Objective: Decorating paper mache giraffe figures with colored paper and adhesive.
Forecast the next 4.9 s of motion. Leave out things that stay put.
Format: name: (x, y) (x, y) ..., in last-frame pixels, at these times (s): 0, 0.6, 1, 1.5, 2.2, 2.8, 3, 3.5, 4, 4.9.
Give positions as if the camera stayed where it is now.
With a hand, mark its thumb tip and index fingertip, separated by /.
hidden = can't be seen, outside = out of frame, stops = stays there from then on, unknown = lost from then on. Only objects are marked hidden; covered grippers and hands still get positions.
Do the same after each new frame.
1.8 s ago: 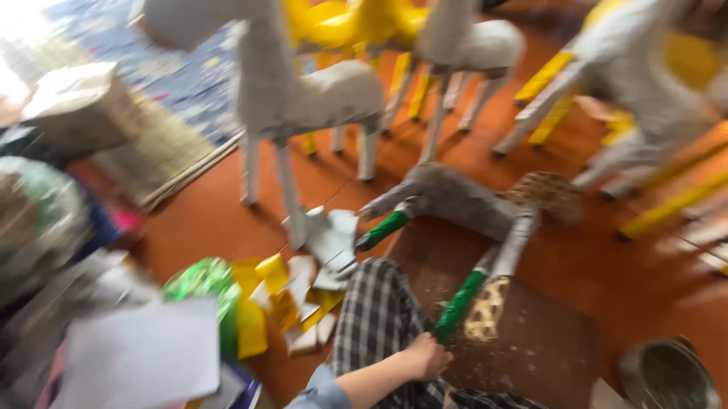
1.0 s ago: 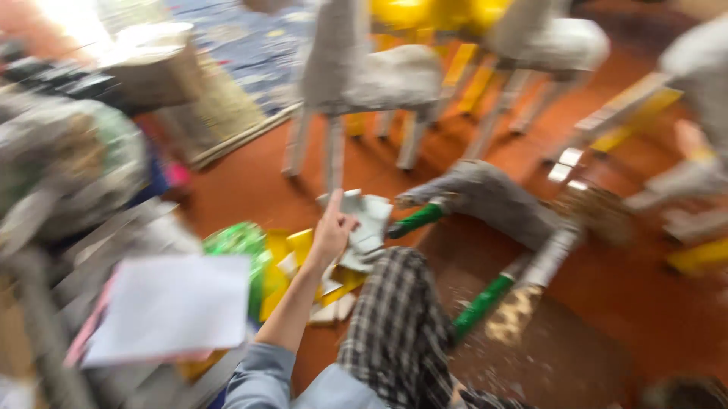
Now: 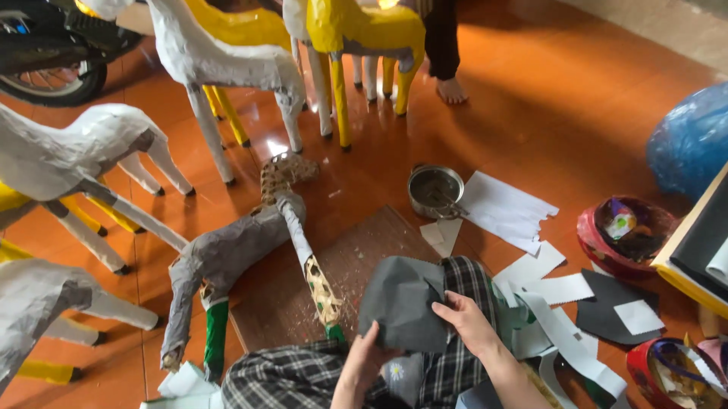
unfinished gray paper mache animal with woven head: (245, 244) (245, 244) (245, 244) (245, 244) (245, 244) (257, 241) stops
black paper sheet: (404, 304) (400, 349) (400, 343) (381, 353) (358, 365) (343, 330) (344, 333) (346, 349) (322, 331) (343, 326)
folded black paper sheet: hidden hidden (442, 310) (551, 296) (541, 301) stops
left hand: (375, 323)/(389, 318) (368, 346)/(373, 338) (359, 353)/(367, 353) (347, 366)/(353, 362) (327, 366)/(335, 364) (325, 330)/(343, 333) (325, 332)/(339, 334) (315, 345)/(331, 340) (308, 342)/(333, 332) (338, 316)/(338, 315)
right hand: (436, 303)/(429, 296) (424, 333)/(443, 343) (443, 319)/(455, 339) (568, 317)/(590, 305) (371, 336)/(371, 311) (349, 319)/(346, 318) (344, 323)/(347, 323) (370, 318)/(371, 300) (351, 342)/(341, 334) (345, 310)/(348, 312)

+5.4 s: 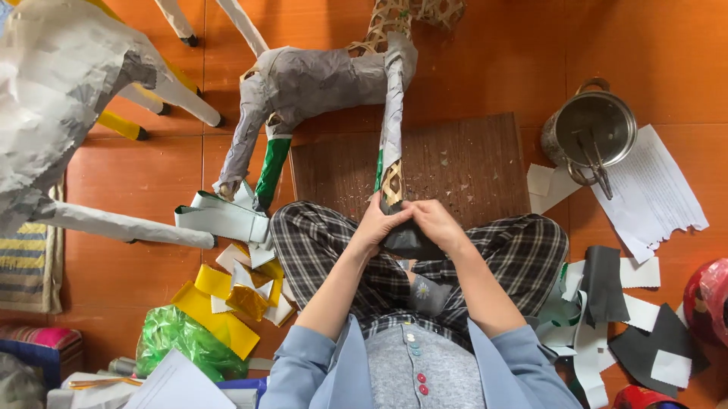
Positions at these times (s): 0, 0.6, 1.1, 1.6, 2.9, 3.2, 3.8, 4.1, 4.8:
unfinished gray paper mache animal with woven head: (333, 82) (332, 79) (333, 77) (338, 78) (340, 77) (343, 76) (335, 76) (337, 69) (345, 72)
black paper sheet: (404, 235) (403, 228) (401, 224) (394, 225) (362, 231) (363, 232) (367, 235) (368, 236) (375, 240)
loose bunch of white-backed green paper strips: (578, 335) (578, 335) (578, 335) (578, 335) (578, 335) (616, 370) (646, 333) (603, 359) (582, 336)
left hand: (411, 210)/(398, 189) (410, 211)/(397, 189) (406, 205)/(396, 190) (405, 208)/(393, 186) (377, 214)/(377, 190) (380, 213)/(379, 192) (383, 217)/(382, 196) (384, 218)/(381, 197) (392, 222)/(388, 204)
right hand: (406, 205)/(400, 214) (405, 243)/(405, 244) (410, 227)/(411, 215) (405, 217)/(408, 212) (460, 226)/(467, 208) (559, 284)/(568, 287) (622, 335)/(656, 305) (584, 340)/(601, 330) (547, 311)/(550, 301)

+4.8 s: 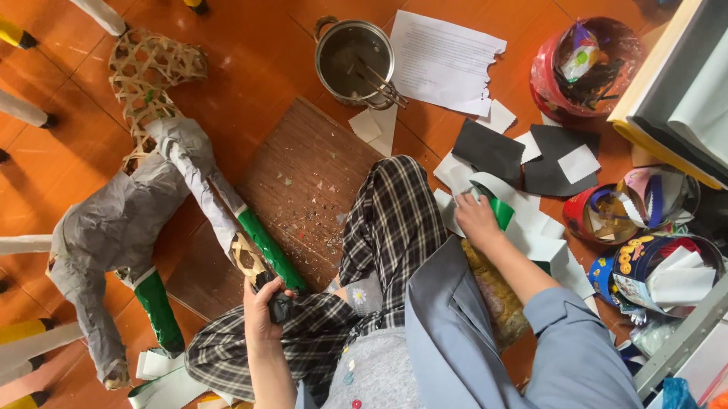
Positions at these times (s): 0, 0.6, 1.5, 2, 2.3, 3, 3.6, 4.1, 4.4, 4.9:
unfinished gray paper mache animal with woven head: (131, 207) (136, 202) (145, 204) (144, 202) (138, 205) (154, 200) (141, 203) (152, 194) stops
black paper sheet: (278, 303) (281, 292) (295, 295) (296, 283) (293, 285) (308, 267) (307, 273) stops
long green paper strip with white back: (498, 212) (404, 158) (402, 131) (372, 112) (365, 130) (331, 218) (320, 227) (333, 224) (330, 222) (325, 225)
left hand: (277, 279)/(266, 266) (280, 273)/(268, 261) (291, 274)/(273, 255) (293, 267)/(275, 250) (288, 268)/(272, 254) (271, 248)/(273, 241) (265, 289)/(277, 274) (273, 270)/(277, 271) (276, 269)/(279, 270) (280, 272)/(268, 262)
right hand: (465, 222)/(461, 212) (372, 128)/(363, 108) (317, 96)/(339, 90) (340, 107)/(350, 101) (344, 88)/(351, 84) (292, 257)/(293, 247) (288, 283)/(277, 272) (324, 259)/(325, 269) (319, 245)/(318, 240) (316, 250)/(318, 247)

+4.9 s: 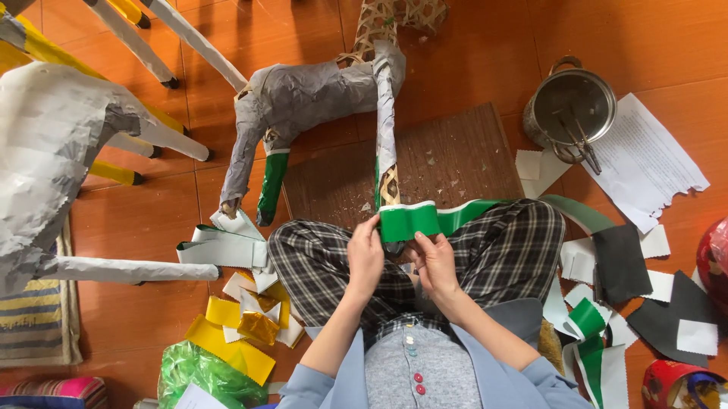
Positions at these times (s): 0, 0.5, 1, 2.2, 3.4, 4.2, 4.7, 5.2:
black paper sheet: (395, 249) (397, 248) (400, 247) hidden (400, 253) (392, 257) (387, 259) (388, 264)
long green paper strip with white back: (444, 218) (439, 214) (463, 204) (455, 184) (388, 215) (430, 170) (391, 196) (396, 194)
left hand: (379, 228)/(375, 213) (407, 228)/(374, 201) (399, 222)/(394, 202) (410, 206)/(406, 183) (406, 219)/(381, 192) (429, 182)/(431, 138) (394, 203)/(375, 191) (393, 209)/(374, 192)
right hand: (418, 232)/(421, 230) (427, 228)/(419, 237) (381, 204)/(379, 216) (423, 206)/(415, 210) (379, 200)/(375, 205) (399, 199)/(408, 189) (407, 196)/(403, 195) (391, 192)/(385, 191)

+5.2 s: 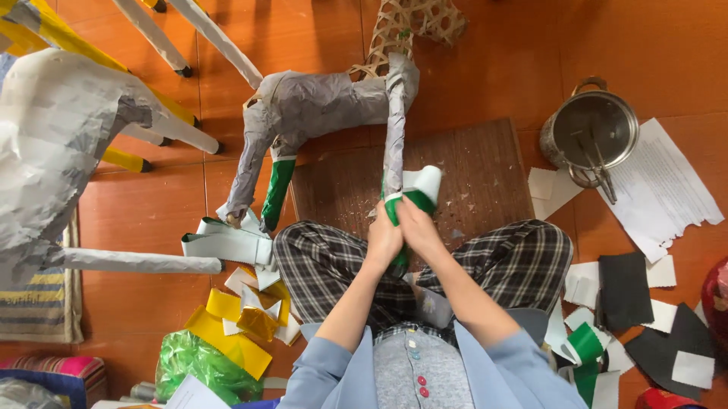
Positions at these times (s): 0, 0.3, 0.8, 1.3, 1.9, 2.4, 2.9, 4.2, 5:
unfinished gray paper mache animal with woven head: (338, 105) (337, 101) (327, 117) (335, 107) (326, 105) (339, 110) (342, 112) (344, 105) (334, 116)
black paper sheet: (397, 273) (403, 271) (399, 278) (401, 270) (403, 263) (403, 279) (398, 283) (403, 282) (402, 289)
long green paper strip with white back: (409, 202) (388, 220) (370, 205) (437, 164) (404, 209) (396, 224) (398, 227) (400, 224) (395, 225)
left hand: (406, 218)/(387, 198) (417, 229)/(378, 186) (377, 162)/(348, 131) (416, 178)/(376, 153) (408, 187)/(381, 164) (406, 200)/(362, 165) (419, 154)/(407, 112) (406, 168)/(364, 132) (391, 163)/(374, 138)
right hand: (404, 200)/(398, 198) (390, 185)/(383, 191) (390, 191)/(404, 167) (427, 161)/(422, 169) (397, 158)/(397, 163) (392, 168)/(384, 168) (405, 175)/(410, 176) (390, 147)/(387, 151) (596, 184)/(599, 176)

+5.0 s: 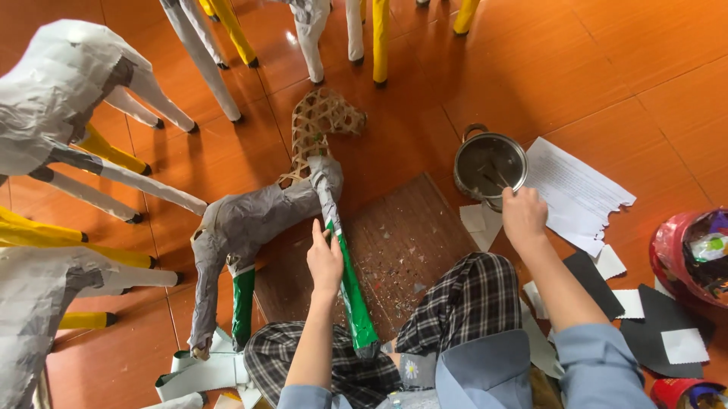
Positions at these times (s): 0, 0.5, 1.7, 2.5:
black paper sheet: (367, 350) (365, 353) (383, 349) (380, 347)
long green paper strip with white back: (353, 290) (353, 291) (370, 284) (366, 282)
thin glue stick: (502, 180) (457, 236) (345, 241) (426, 214)
left hand: (334, 236)/(313, 219) (329, 233)/(325, 223) (325, 237)/(326, 223) (315, 233)/(331, 219)
right hand: (509, 203)/(509, 197) (458, 223)/(449, 222) (377, 266)/(362, 249) (429, 217)/(429, 204)

